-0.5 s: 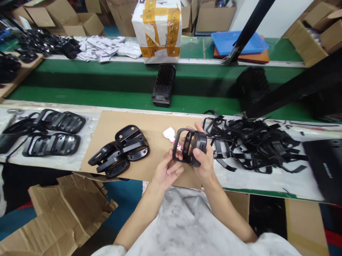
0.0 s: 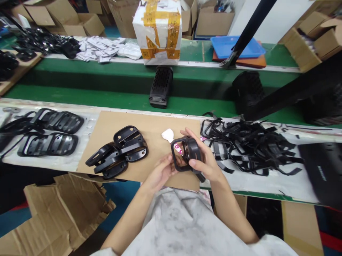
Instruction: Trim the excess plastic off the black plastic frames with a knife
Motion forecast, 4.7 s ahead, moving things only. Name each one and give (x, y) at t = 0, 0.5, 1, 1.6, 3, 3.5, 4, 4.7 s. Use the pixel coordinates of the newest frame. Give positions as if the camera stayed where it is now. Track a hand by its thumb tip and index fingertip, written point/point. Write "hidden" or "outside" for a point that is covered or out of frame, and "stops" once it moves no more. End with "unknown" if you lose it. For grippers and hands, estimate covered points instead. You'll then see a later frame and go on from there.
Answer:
black plastic cap with loop handle: (188, 154) (176, 152) (165, 123) (181, 132) (180, 133) (197, 140) (187, 143) (182, 137)
white-wrapped hammer with pink markings: (179, 149) (179, 149) (186, 154) (191, 155) (199, 153) (208, 140) (202, 144) (191, 161)
left hand: (174, 155)/(179, 161) (174, 150)/(172, 157) (162, 123)/(163, 127) (172, 133)/(172, 123) (170, 133)/(174, 124) (185, 153)/(191, 128) (178, 143)/(176, 127) (171, 138)/(174, 129)
right hand: (190, 160)/(185, 129) (178, 165)/(185, 136) (189, 159)/(187, 158) (193, 166)/(191, 158) (193, 162)/(198, 157) (188, 154)/(191, 151) (190, 152)/(197, 160) (193, 172)/(192, 163)

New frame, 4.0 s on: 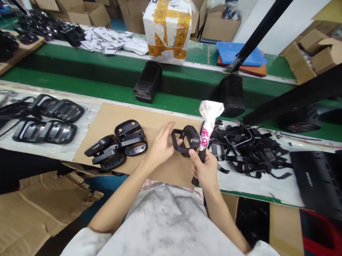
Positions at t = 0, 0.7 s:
black plastic cap with loop handle: (187, 140) (181, 135)
white-wrapped hammer with pink markings: (204, 140) (189, 159)
left hand: (179, 139)/(178, 124) (170, 135)/(174, 127)
right hand: (190, 149)/(196, 157) (190, 169)/(189, 161)

